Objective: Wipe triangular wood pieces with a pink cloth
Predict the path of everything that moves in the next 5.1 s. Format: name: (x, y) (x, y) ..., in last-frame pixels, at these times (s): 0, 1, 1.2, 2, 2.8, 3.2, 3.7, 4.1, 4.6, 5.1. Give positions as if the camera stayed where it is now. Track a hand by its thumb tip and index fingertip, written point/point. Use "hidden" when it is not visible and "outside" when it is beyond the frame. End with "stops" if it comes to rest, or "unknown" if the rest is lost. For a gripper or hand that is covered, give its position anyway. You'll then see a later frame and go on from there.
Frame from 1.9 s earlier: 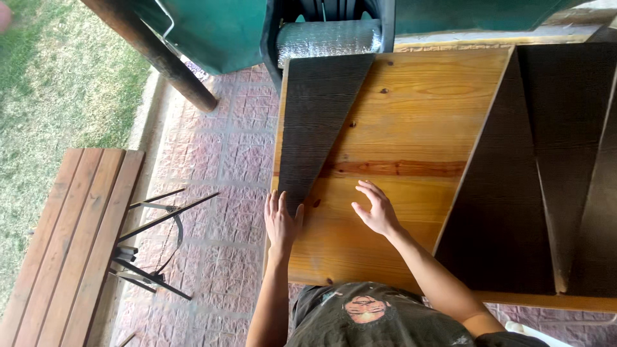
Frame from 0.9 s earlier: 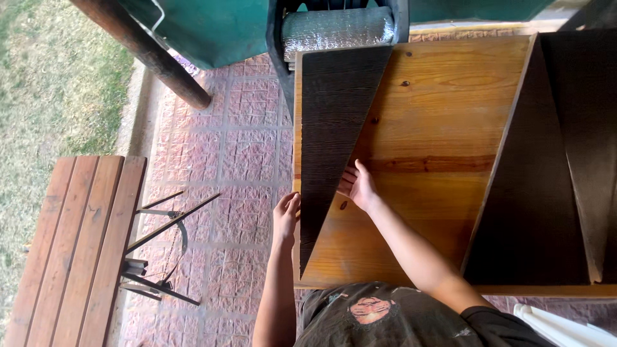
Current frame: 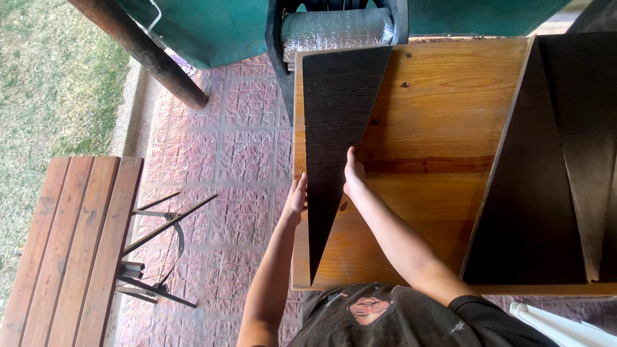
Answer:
dark triangular wood piece: (335, 125) (365, 98) (379, 92) (439, 94) (430, 88) (438, 100) (445, 109) (447, 115) (450, 112) (454, 112)
left hand: (305, 173)/(307, 177) (333, 152)/(337, 156) (348, 145)/(352, 149) (413, 141)/(408, 160) (404, 125)/(397, 143) (412, 132)/(402, 148) (420, 137)/(409, 153) (420, 138)/(408, 155) (424, 137)/(412, 155) (426, 136)/(412, 153)
right hand: (350, 144)/(351, 164) (376, 140)/(371, 152) (390, 143)/(384, 158) (452, 156)/(470, 149) (413, 169)/(423, 151) (421, 176)/(426, 159) (431, 181)/(439, 161) (433, 181)/(436, 163) stops

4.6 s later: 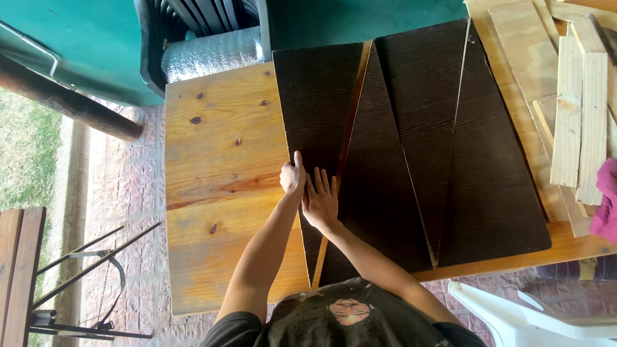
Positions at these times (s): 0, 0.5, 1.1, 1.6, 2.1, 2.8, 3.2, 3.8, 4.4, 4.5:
dark triangular wood piece: (315, 124) (321, 123) (322, 125) (324, 126) (325, 125) (325, 127) (327, 128) (327, 131) (327, 117) (327, 117)
left hand: (297, 151)/(297, 167) (301, 149)/(299, 165) (305, 147)/(301, 164) (316, 148)/(300, 165) (314, 149)/(296, 163) (307, 156)/(293, 159) (326, 201)/(311, 182) (334, 217)/(320, 201) (342, 225)/(324, 208) (341, 227)/(324, 209)
right hand: (303, 192)/(306, 174) (306, 190)/(309, 172) (307, 189)/(311, 171) (305, 188)/(316, 168) (306, 188)/(315, 172) (306, 191)/(313, 172) (324, 207)/(323, 186) (327, 209)/(326, 194) stops

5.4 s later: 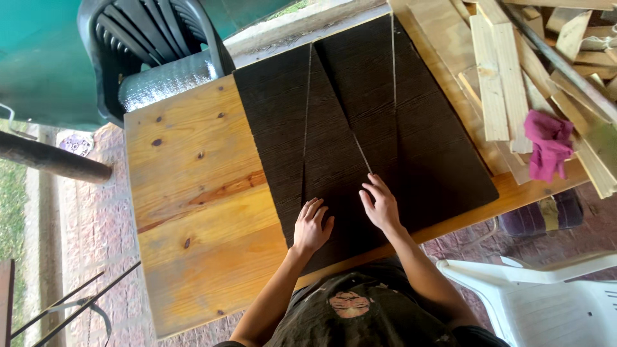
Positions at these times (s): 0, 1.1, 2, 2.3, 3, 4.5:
pink cloth: (548, 143) (548, 143) (519, 138) (518, 138) (488, 128) (347, 194)
left hand: (333, 216)/(327, 207) (475, 163)/(470, 152) (510, 152)/(509, 127) (511, 151)/(506, 127) (464, 145)/(451, 121) (300, 219)/(297, 220)
right hand: (359, 191)/(362, 183) (536, 152)/(539, 148) (510, 156)/(529, 142) (517, 158)/(530, 143) (500, 142)/(508, 129) (363, 203)/(357, 193)

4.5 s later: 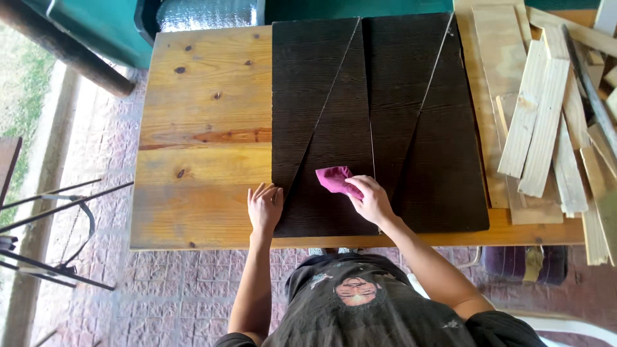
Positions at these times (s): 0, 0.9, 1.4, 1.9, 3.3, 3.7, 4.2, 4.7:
pink cloth: (336, 180) (285, 194) (272, 194) (276, 216) (275, 186) (288, 192) (282, 175) (294, 178)
left hand: (284, 188)/(282, 189) (267, 203)/(267, 198) (256, 203)/(258, 198) (264, 202)/(264, 196) (278, 214)/(275, 205) (279, 214)/(276, 206) (279, 214)/(276, 206) (287, 221)/(278, 203)
right hand: (348, 193)/(345, 182) (287, 214)/(290, 204) (268, 221)/(266, 203) (283, 239)/(274, 228) (275, 205)/(271, 193) (289, 210)/(285, 197) (280, 192)/(277, 179) (294, 195)/(290, 181)

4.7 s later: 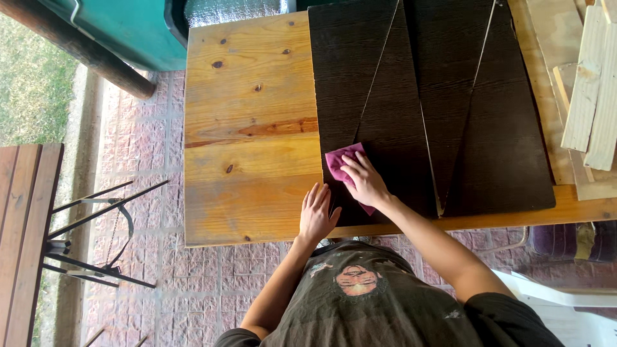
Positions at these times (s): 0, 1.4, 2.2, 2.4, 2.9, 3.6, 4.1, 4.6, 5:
pink cloth: (344, 163) (333, 152) (331, 145) (335, 153) (336, 141) (342, 146) (332, 152) (341, 146) (330, 151)
left hand: (341, 207)/(330, 189) (353, 198)/(339, 175) (351, 198)/(338, 176) stops
right hand: (344, 181)/(340, 167) (332, 170)/(327, 155) (330, 162)/(324, 149) (335, 172)/(330, 157) (333, 157)/(330, 144) (342, 161)/(337, 148) (332, 169)/(326, 156) (340, 161)/(337, 148) (330, 168)/(324, 155)

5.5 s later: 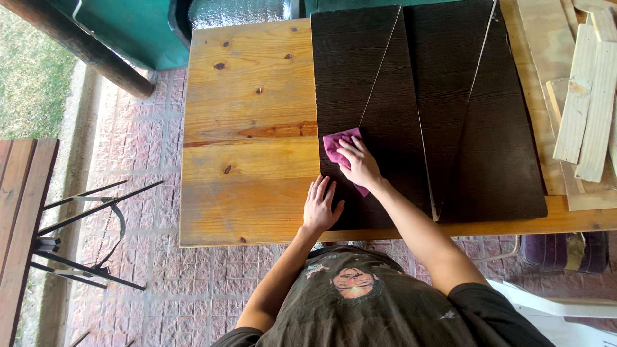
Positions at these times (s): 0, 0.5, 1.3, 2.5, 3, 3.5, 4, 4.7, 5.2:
pink cloth: (340, 147) (337, 157) (330, 150) (337, 157) (339, 140) (337, 152) (334, 141) (340, 142) (327, 146)
left hand: (344, 199)/(336, 181) (344, 200)/(336, 181) (344, 200)/(336, 180) (345, 200)/(337, 181) (346, 201)/(336, 181) (347, 199)/(334, 177) (347, 197)/(335, 176) (348, 186)/(337, 168) (347, 185)/(337, 169)
right hand: (340, 163)/(337, 150) (338, 175)/(333, 161) (330, 166)/(324, 153) (338, 173)/(333, 161) (336, 154)/(333, 142) (338, 169)/(333, 156) (333, 157)/(329, 145) (339, 157)/(336, 144) (330, 162)/(324, 150)

